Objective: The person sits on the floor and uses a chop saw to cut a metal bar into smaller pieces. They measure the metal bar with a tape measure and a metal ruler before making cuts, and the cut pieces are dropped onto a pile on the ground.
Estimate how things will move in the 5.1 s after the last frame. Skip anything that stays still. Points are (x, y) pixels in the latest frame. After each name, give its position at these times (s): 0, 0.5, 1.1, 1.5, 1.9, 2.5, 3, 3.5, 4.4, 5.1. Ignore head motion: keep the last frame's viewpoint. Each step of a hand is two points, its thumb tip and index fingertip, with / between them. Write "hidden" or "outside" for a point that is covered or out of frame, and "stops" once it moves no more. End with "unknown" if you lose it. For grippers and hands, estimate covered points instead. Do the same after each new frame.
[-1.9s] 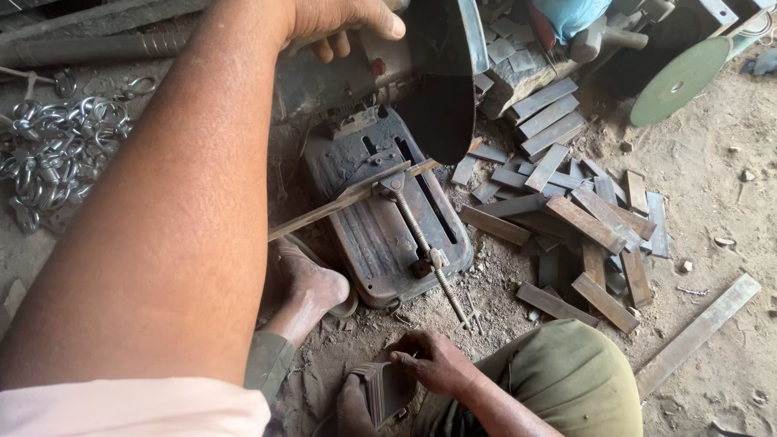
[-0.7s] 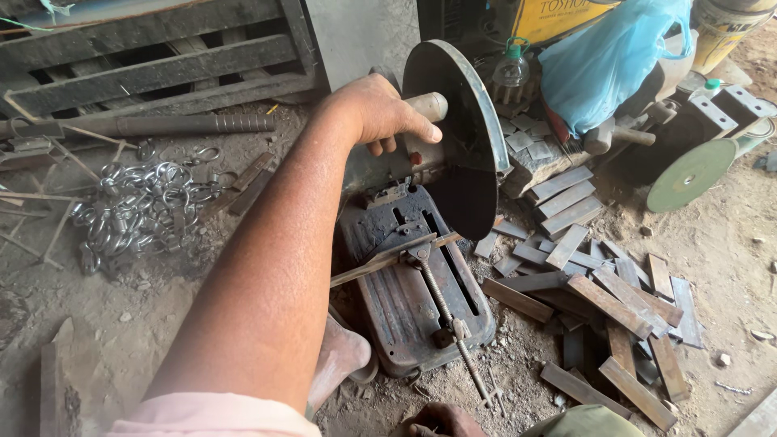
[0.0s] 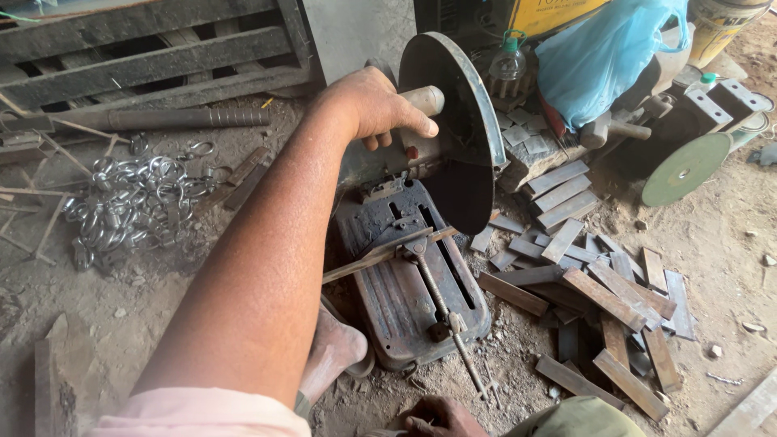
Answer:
chop saw: (426, 170) (428, 204) (458, 201) (479, 192) (483, 193) (478, 198) (472, 203) (474, 203) (487, 203) (419, 260)
left hand: (428, 135)/(398, 122) (440, 224)/(428, 188) (409, 210)/(411, 180) (423, 204)/(429, 166) (424, 201)/(426, 169) (421, 231)/(421, 199) (416, 245)/(421, 204) (419, 242)/(422, 212) (441, 208)/(443, 178) (422, 229)/(415, 184)
right hand: (412, 420)/(414, 418) (438, 280)/(456, 240) (420, 224)/(416, 199) (433, 207)/(430, 197) (438, 201)/(438, 195) (446, 231)/(448, 219) (439, 237)/(441, 222) (439, 234)/(439, 227) (438, 251)/(446, 207) (438, 242)/(421, 207)

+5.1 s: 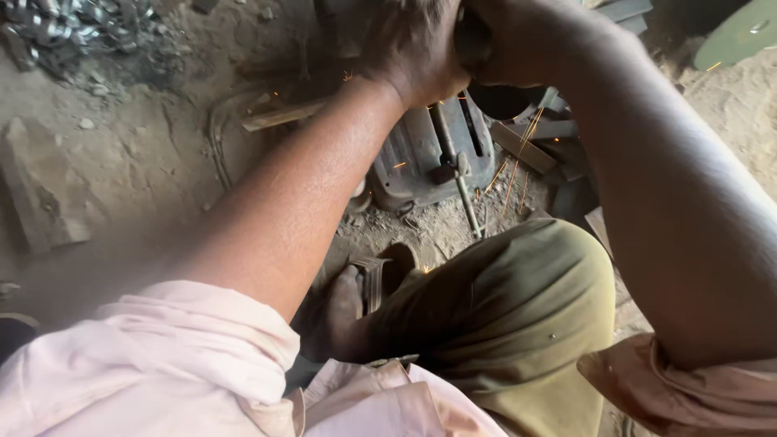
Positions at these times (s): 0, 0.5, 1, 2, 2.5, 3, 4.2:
right hand: (477, 75)/(465, 22) (458, 58)/(462, 31) (463, 58)/(465, 30) unknown

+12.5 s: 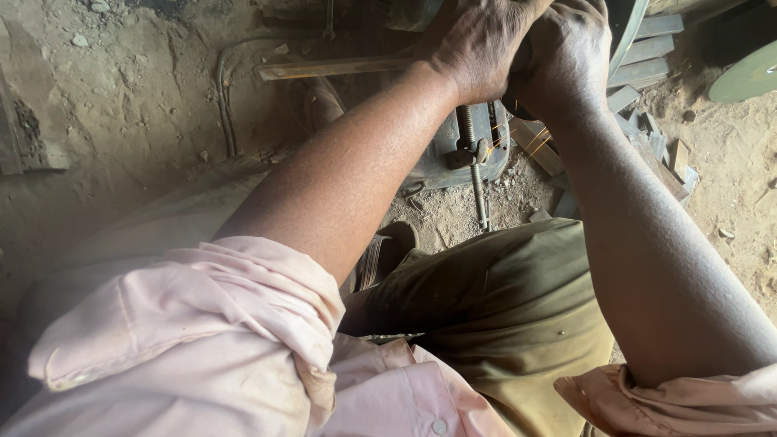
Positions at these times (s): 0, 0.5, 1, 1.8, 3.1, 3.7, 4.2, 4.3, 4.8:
chop saw: (480, 103) (477, 103) (479, 106) (482, 106) (480, 107) (485, 109) (488, 89) (490, 94) (484, 92)

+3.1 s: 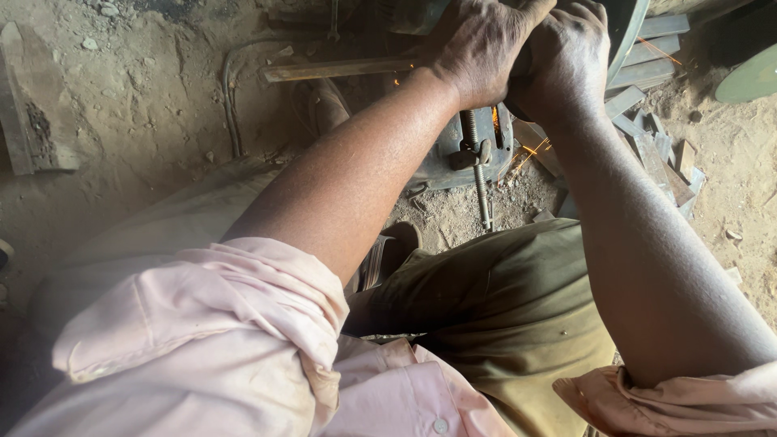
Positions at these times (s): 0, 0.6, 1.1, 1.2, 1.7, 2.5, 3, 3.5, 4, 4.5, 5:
chop saw: (482, 108) (487, 110) (489, 90) (491, 95) (486, 93) (493, 93) (488, 96) (485, 97) (485, 95) (486, 100) (483, 101)
left hand: (501, 58)/outside (496, 57)/outside (485, 57)/(515, 17) (487, 60)/(515, 16) (478, 56)/(492, 26) (489, 45)/outside (487, 50)/outside (485, 48)/outside (486, 45)/outside (489, 53)/outside (488, 55)/outside

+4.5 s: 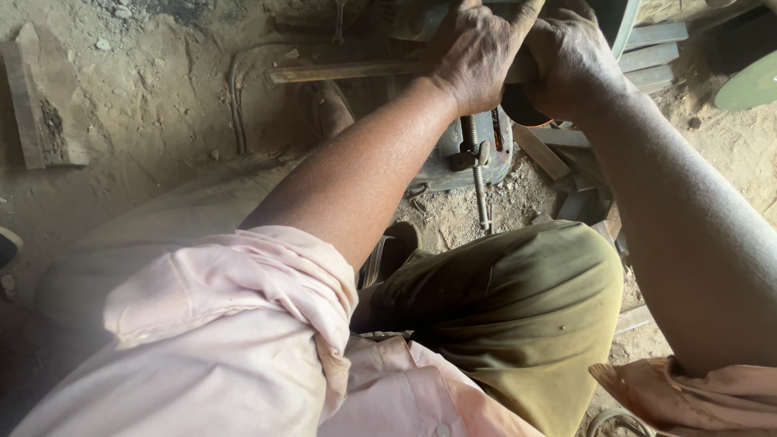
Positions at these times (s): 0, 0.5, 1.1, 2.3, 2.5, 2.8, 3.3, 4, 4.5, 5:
right hand: (519, 81)/(518, 49) (524, 81)/(520, 52) (519, 81)/(517, 51) (522, 77)/(520, 53) (518, 75)/(517, 53) (514, 82)/(515, 52) (511, 84)/(516, 55) (522, 76)/(519, 57) (509, 84)/(515, 57) (506, 94)/(512, 58)

